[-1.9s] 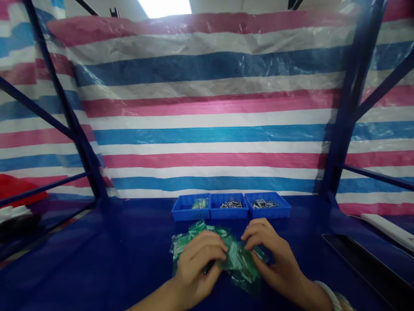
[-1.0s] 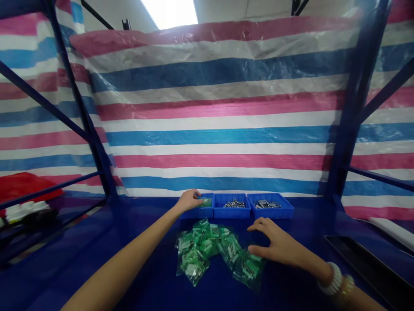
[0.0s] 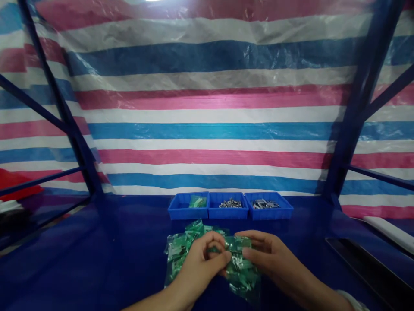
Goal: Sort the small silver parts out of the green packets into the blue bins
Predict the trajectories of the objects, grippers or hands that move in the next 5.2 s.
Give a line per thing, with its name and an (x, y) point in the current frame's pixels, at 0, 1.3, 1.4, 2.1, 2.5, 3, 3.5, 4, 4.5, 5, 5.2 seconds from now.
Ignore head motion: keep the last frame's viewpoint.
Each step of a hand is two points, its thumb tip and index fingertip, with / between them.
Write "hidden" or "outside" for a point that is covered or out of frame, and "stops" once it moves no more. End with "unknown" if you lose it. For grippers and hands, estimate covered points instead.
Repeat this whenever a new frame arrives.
green packet of small parts: (237, 251) (199, 200) (200, 200) hidden hidden hidden hidden hidden hidden hidden hidden
green packet of small parts: (246, 282) (246, 282) (246, 282) (246, 247) (234, 248) (240, 265) (203, 199) (183, 204) hidden hidden hidden
left hand: (236, 254)/(226, 251) (201, 193)/(199, 193) (202, 195)/(199, 194) (199, 194)/(200, 191) (229, 244)/(222, 236) (225, 275)/(233, 286) (197, 195)/(198, 191) (186, 198)/(186, 194) (190, 203)/(191, 200) (191, 209)/(196, 201) (193, 210)/(199, 198)
right hand: (241, 252)/(234, 241) (249, 235)/(246, 235) (246, 242)/(244, 239) (246, 245)/(244, 232) (242, 249)/(239, 243) (260, 256)/(257, 276) (250, 233)/(246, 227) (246, 238)/(244, 239) (243, 244)/(242, 247) (240, 251)/(239, 253) (239, 250)/(239, 252)

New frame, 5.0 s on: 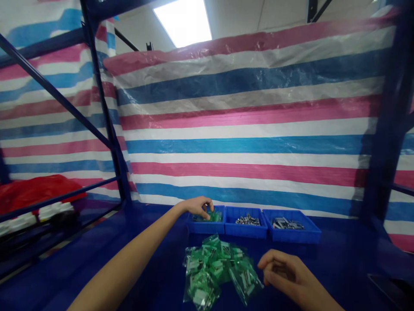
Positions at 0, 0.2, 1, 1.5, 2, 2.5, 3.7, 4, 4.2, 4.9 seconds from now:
green packet of small parts: (245, 281) (245, 281) (245, 281) (245, 281) (245, 281) (245, 281) (254, 275) (246, 274) (246, 271) (241, 260)
left hand: (209, 221)/(213, 212) (211, 222)/(216, 210) (207, 209)/(208, 206) (211, 216)/(213, 212) unknown
right hand: (260, 271)/(260, 273) (260, 271)/(260, 273) (259, 278)/(258, 277) (258, 284)/(256, 281) (258, 285)/(256, 283) (259, 288)/(255, 285) (260, 254)/(255, 251) (253, 277)/(254, 280) (255, 276)/(257, 280) (267, 269)/(261, 258)

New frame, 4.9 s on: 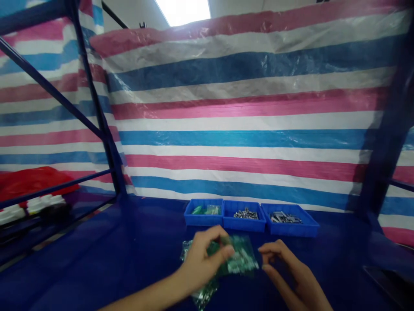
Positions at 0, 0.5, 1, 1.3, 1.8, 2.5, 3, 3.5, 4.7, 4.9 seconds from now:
green packet of small parts: (240, 256) (197, 208) (202, 209) (203, 208) (199, 209) hidden hidden hidden hidden hidden
green packet of small parts: hidden (241, 263) (241, 263) (241, 263) (241, 263) (241, 263) (241, 263) (244, 258) (255, 266) (262, 288)
left hand: (232, 243)/(226, 247) (200, 203)/(199, 199) (201, 210)/(202, 206) (204, 203)/(204, 200) (199, 202)/(200, 198) (211, 204)/(212, 201) (217, 207)/(213, 206) (231, 242)/(235, 235) (250, 276)/(246, 263) (246, 294)/outside
right hand: (267, 264)/(261, 253) (263, 258)/(259, 255) (263, 261)/(259, 263) (262, 264)/(258, 268) (261, 267)/(257, 272) (260, 269)/(257, 276) (261, 271)/(253, 271) (257, 267)/(245, 262) (257, 278)/(260, 276) (274, 282)/(277, 304)

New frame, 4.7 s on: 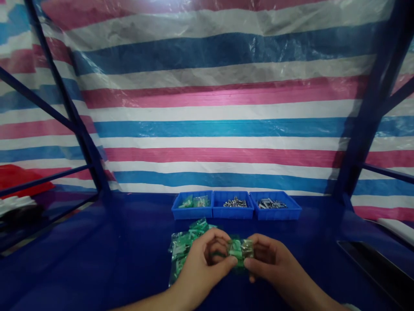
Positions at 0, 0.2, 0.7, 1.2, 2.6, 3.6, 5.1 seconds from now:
green packet of small parts: (241, 251) (246, 272) (222, 227) (203, 200) hidden hidden hidden
green packet of small parts: hidden hidden (231, 248) (231, 248) (237, 251) (205, 198) hidden
green packet of small parts: hidden hidden hidden (213, 235) (213, 235) (213, 235) (224, 237)
left hand: (236, 261)/(232, 250) (231, 279)/(237, 296) (214, 218)/(213, 219) (204, 196)/(202, 193) (236, 256)/(233, 251) (203, 194)/(203, 190) (223, 239)/(224, 243)
right hand: (242, 263)/(245, 261) (258, 264)/(260, 284) (247, 242)/(245, 237) (246, 245)/(246, 246) (242, 262)/(243, 256) (254, 238)/(248, 235) (250, 245)/(244, 234)

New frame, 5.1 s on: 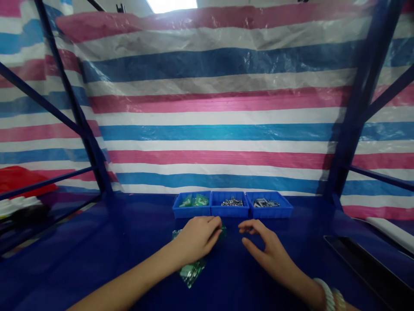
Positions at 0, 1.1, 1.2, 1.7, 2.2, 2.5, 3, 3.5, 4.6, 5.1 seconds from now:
green packet of small parts: (221, 232) (242, 244) (238, 240) (186, 193) hidden hidden hidden hidden hidden hidden
green packet of small parts: hidden hidden hidden (216, 227) (216, 227) (221, 228) (236, 240) (237, 241) (186, 200) hidden
left hand: (220, 233)/(222, 237) (229, 255)/(237, 263) (225, 241)/(231, 242) (184, 183)/(182, 183) (190, 200)/(195, 197) (221, 237)/(222, 232) (234, 236)/(228, 236) (228, 243)/(230, 244) (183, 199)/(184, 200) (202, 239)/(200, 227)
right hand: (245, 238)/(240, 229) (258, 240)/(252, 250) (253, 240)/(247, 241) (249, 233)/(243, 230) (248, 238)/(242, 238) (248, 239)/(241, 238) (239, 244)/(239, 246) (243, 246)/(243, 246) (236, 251)/(234, 257) (235, 248)/(236, 262)

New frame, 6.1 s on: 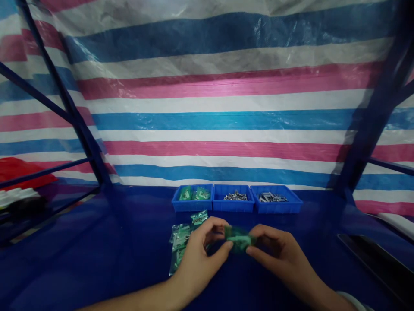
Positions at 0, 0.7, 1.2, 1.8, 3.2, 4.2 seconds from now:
green packet of small parts: (239, 239) (217, 209) (203, 193) hidden hidden hidden
green packet of small parts: hidden hidden (199, 224) (199, 224) (231, 248) (240, 264)
left hand: (230, 243)/(231, 239) (213, 204)/(211, 197) (203, 192)/(204, 190) (203, 200)/(206, 198) (232, 246)/(220, 250) (225, 289)/(236, 290)
right hand: (247, 248)/(249, 252) (251, 239)/(243, 235) (248, 242)/(244, 243) (246, 247)/(243, 251) (239, 256)/(237, 258) (261, 281)/(258, 291)

